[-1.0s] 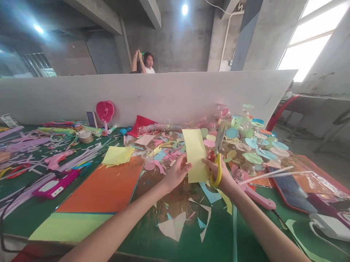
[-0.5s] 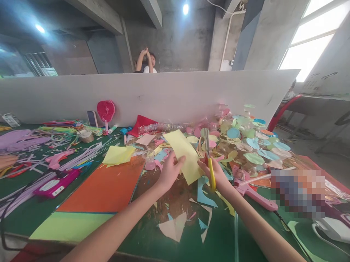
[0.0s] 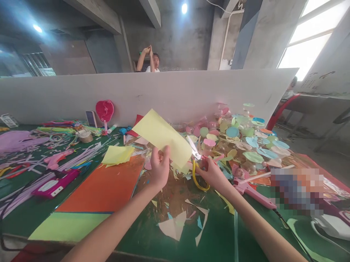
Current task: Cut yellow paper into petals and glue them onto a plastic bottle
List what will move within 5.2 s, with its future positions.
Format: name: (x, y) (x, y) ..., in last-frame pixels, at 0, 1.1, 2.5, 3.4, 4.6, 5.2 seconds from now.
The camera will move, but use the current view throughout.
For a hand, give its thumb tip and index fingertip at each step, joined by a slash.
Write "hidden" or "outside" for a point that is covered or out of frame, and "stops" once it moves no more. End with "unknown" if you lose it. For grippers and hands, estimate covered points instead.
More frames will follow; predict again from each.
yellow paper sheet: (163, 138) (178, 149) (171, 151) (175, 150) (182, 152) (182, 149)
yellow-handled scissors: (197, 163) (199, 176) stops
left hand: (168, 146)/(166, 151) (181, 156)/(177, 149) (177, 153)/(181, 148) (180, 157)/(180, 161) (190, 164)/(188, 169) (191, 164)/(187, 170)
right hand: (195, 167)/(201, 166) (199, 168)/(189, 162) (191, 167)/(192, 172) (194, 163)/(198, 170) (196, 161)/(198, 167) (199, 157)/(203, 164)

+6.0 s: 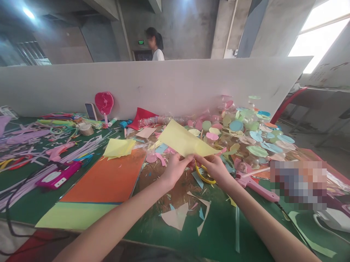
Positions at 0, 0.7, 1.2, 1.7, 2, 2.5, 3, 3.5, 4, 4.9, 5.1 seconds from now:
yellow paper sheet: (183, 141) (181, 134) (181, 138) (180, 138) (180, 138) (181, 140) (180, 139) (180, 138) (181, 137) (181, 129) (183, 130)
left hand: (196, 154)/(196, 161) (185, 148)/(185, 153) (185, 148)/(184, 153) (182, 145)/(180, 152) (183, 146)/(180, 152) (182, 146)/(179, 153) (182, 146)/(180, 153) (183, 147)/(182, 153) (185, 147)/(183, 154) (188, 149)/(188, 149) (185, 148)/(183, 151)
right hand: (196, 154)/(200, 166) (204, 148)/(204, 161) (206, 147)/(208, 158) (205, 149)/(206, 148) (204, 150)/(204, 150) (207, 150)/(205, 153) (204, 151)/(205, 155) (203, 152)/(205, 151) (202, 154)/(202, 150) (199, 155)/(201, 151) (197, 157)/(196, 154)

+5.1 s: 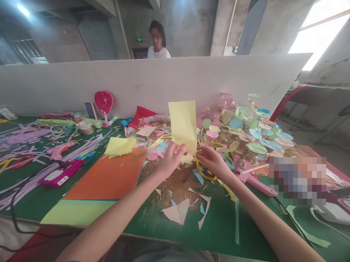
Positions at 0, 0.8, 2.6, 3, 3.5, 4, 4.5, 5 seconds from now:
yellow paper sheet: (184, 128) (185, 129) (174, 121) (185, 124) (186, 126) (188, 129) (185, 137) (188, 134)
yellow-handled scissors: (202, 168) (200, 163) (202, 160) stops
left hand: (185, 145)/(184, 149) (176, 141)/(175, 140) (170, 137)/(170, 137) (178, 141)/(178, 140) (179, 141)/(178, 141) (184, 144)/(182, 146) (187, 146)/(184, 149) (189, 147)/(186, 150)
right hand: (197, 155)/(196, 151) (202, 163)/(209, 161) (194, 162)/(202, 165) stops

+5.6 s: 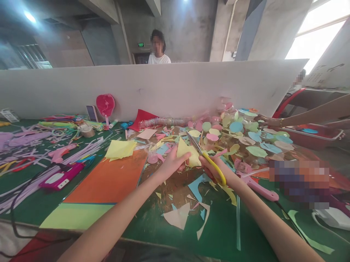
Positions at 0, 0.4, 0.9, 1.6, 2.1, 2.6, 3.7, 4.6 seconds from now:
yellow paper sheet: (194, 159) (194, 159) (194, 159) (194, 159) (194, 159) (194, 159) (188, 153) (188, 150)
yellow-handled scissors: (207, 157) (208, 156) (208, 156) (207, 157) (208, 156) (208, 156) (213, 152) (215, 150)
small yellow paper square: (183, 148) (183, 147) (126, 139) (125, 148) (126, 148) (122, 149) stops
left hand: (191, 153)/(187, 153) (188, 155)/(186, 157) (129, 136)/(125, 131) (120, 151)/(117, 142) (118, 148)/(115, 141) (111, 142)/(110, 134) (180, 147)/(181, 145) (178, 146)/(180, 143)
right hand: (197, 158)/(208, 170) (199, 154)/(206, 167) (200, 154)/(207, 168) (198, 156)/(205, 168) (198, 155)/(206, 168) (198, 155)/(205, 167) (203, 151)/(207, 153) (205, 150)/(210, 157)

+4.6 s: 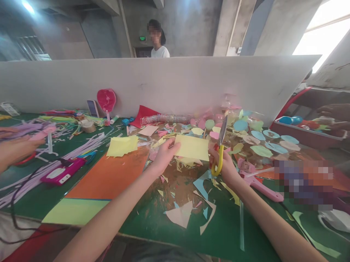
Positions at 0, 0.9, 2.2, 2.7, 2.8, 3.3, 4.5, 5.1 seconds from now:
yellow paper sheet: (192, 148) (182, 146) (186, 148) (183, 152) (183, 152) (188, 150) (190, 151) (191, 152)
yellow-handled scissors: (220, 148) (212, 153) (201, 174) stops
left hand: (181, 144)/(183, 140) (182, 147)/(184, 145) (185, 149)/(189, 150) (181, 147)/(188, 144) (181, 147)/(188, 144) (190, 148)/(194, 145) (195, 156)/(199, 153) (195, 156)/(199, 151)
right hand: (209, 149)/(213, 155) (198, 155)/(206, 158) (203, 159)/(195, 156) (198, 164)/(188, 163) (197, 165)/(189, 164) (200, 156)/(201, 160) stops

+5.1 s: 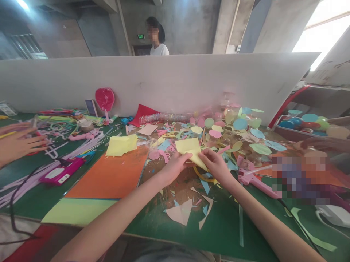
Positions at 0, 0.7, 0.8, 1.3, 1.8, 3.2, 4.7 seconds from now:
yellow paper sheet: (190, 150) (189, 149) (189, 150) (191, 149) (192, 148) (192, 141) (177, 136)
yellow-handled scissors: (202, 173) (202, 173) (202, 173) (202, 173) (202, 173) (202, 173) (195, 162)
left hand: (194, 154)/(197, 149) (193, 154)/(196, 153) (193, 154)/(196, 153) (191, 150)/(194, 153) (190, 152)/(190, 157) (188, 148)/(188, 159) (179, 141)/(176, 142)
right hand: (199, 153)/(200, 159) (196, 151)/(199, 158) (197, 151)/(199, 158) (199, 150)/(201, 158) (201, 149)/(205, 157) (199, 150)/(204, 160) (199, 165)/(203, 165)

